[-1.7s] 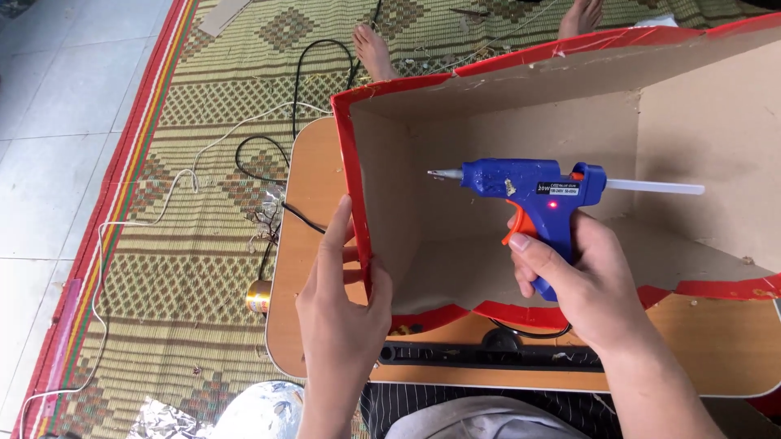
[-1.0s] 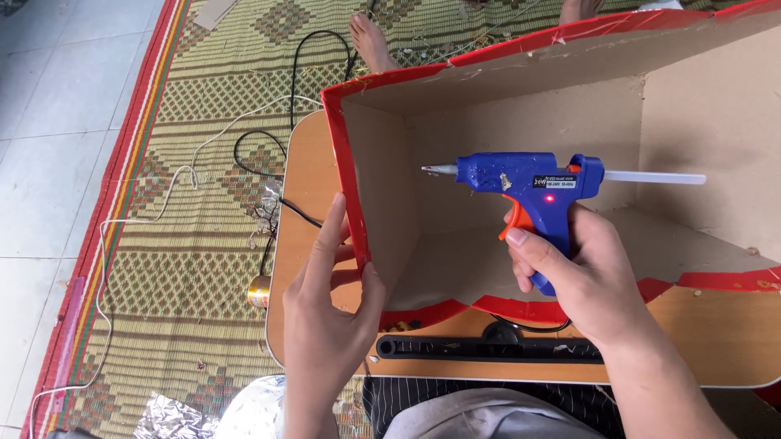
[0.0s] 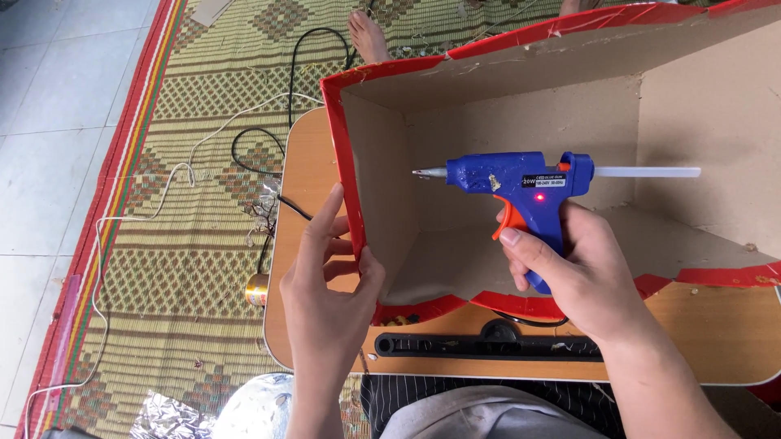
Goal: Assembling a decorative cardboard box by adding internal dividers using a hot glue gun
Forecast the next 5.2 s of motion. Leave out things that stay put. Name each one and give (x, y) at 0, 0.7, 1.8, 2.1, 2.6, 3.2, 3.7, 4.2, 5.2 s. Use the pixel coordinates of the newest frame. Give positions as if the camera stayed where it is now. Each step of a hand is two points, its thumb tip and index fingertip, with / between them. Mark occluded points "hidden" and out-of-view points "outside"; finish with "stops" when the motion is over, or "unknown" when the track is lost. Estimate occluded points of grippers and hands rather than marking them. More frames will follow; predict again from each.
blue hot glue gun: (531, 184) (532, 185) outside outside outside outside (736, 152) (668, 146) (548, 288)
red-trimmed cardboard box: (567, 152) (567, 153) (525, 171) (520, 164) (511, 166) (510, 171) (518, 175) (525, 174) (527, 129)
left hand: (373, 263)/(341, 189) (372, 255)/(339, 191) (359, 262)/(318, 214) (351, 271)/(307, 216) (347, 276)/(310, 226) (352, 277)/(323, 236) (356, 272)/(330, 237) (359, 264)/(339, 226) (337, 284)/(335, 255)
right hand: (510, 239)/(507, 237) (512, 239)/(509, 235) outside/(771, 273) outside outside outside (674, 221)/(678, 201) (622, 213)/(622, 198) (533, 359)/(521, 286)

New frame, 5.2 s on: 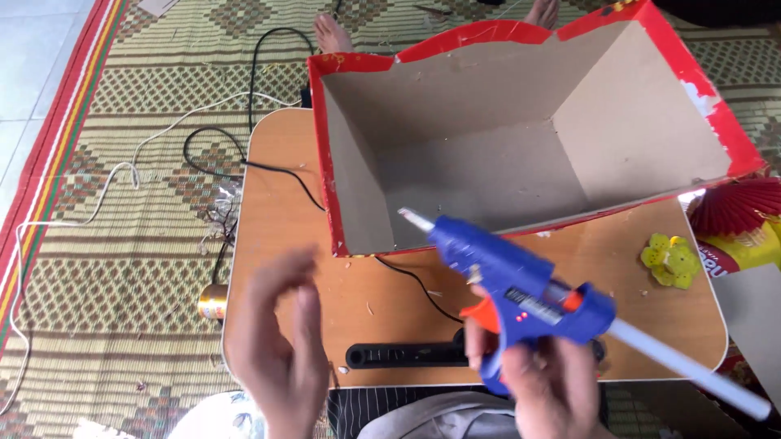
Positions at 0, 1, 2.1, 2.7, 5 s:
blue hot glue gun: (519, 290) (235, 307) (307, 288) (316, 281) (316, 281)
left hand: (317, 288)/(316, 260) (298, 359)/(273, 325) (249, 336)/(251, 305) (423, 381)/(435, 361) unknown
right hand: (506, 357)/(494, 289) (448, 356)/(430, 320) (704, 209)/(721, 165) (677, 231)/(681, 217) (637, 327)/(642, 314)

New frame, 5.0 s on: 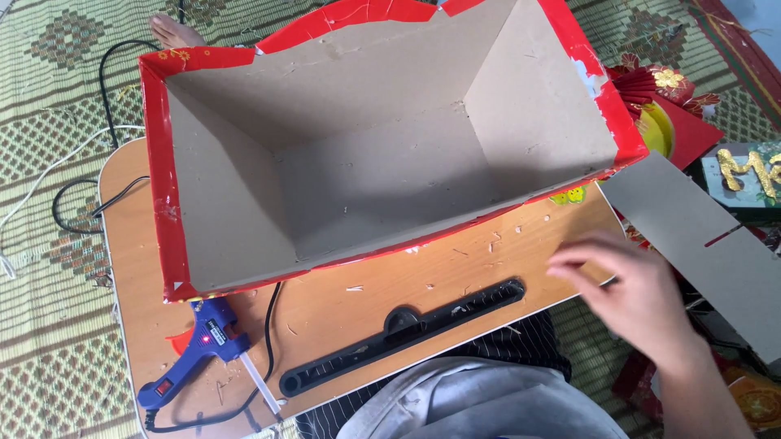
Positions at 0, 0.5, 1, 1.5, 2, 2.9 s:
right hand: (553, 277)/(554, 263) (552, 229)/(551, 216) (553, 230)/(547, 218) (543, 235)/(540, 228) (525, 238)/(520, 226) (498, 245)/(494, 242)

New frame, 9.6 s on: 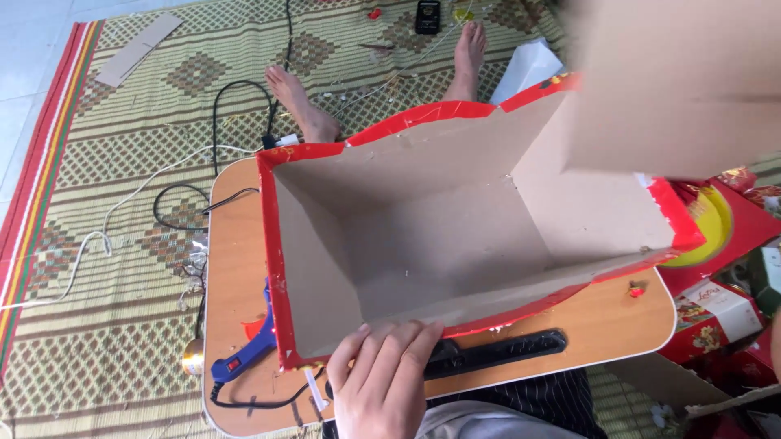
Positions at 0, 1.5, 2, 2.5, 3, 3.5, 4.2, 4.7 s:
blue hot glue gun: (264, 335) (264, 335) (284, 317) (262, 331) (112, 420) outside outside outside
slotted cardboard divider: hidden (451, 227) (448, 230) (471, 206) (475, 200) (477, 216) stops
left hand: (425, 342)/(435, 328) (438, 368)/(444, 336) (293, 357)/(253, 313) (265, 368)/(239, 335) (169, 422)/(140, 375) outside/(185, 364) outside/(314, 410) outside/(325, 426)

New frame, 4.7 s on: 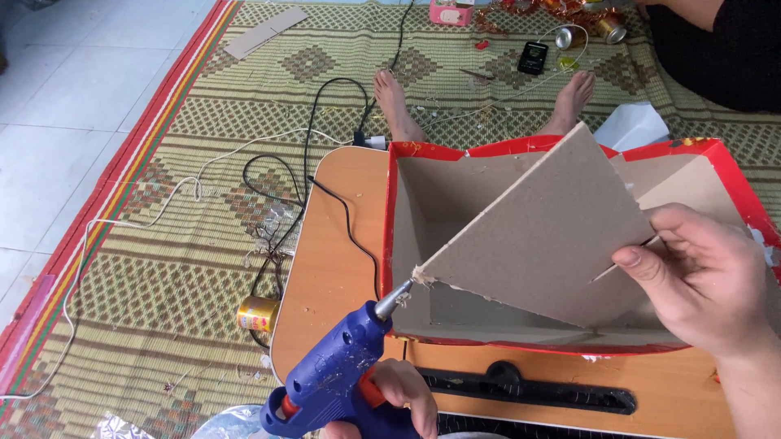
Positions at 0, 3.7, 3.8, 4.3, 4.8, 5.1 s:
blue hot glue gun: (332, 376) hidden (218, 358) (248, 311) (250, 306) (253, 305)
slotted cardboard divider: (571, 244) (744, 165) (645, 154) (592, 200) (544, 234) (521, 236)
right hand: (618, 257)/(630, 247) outside (708, 190)/(758, 164) (614, 208)/(627, 192) (564, 232)/(561, 218) (542, 232)/(537, 223)

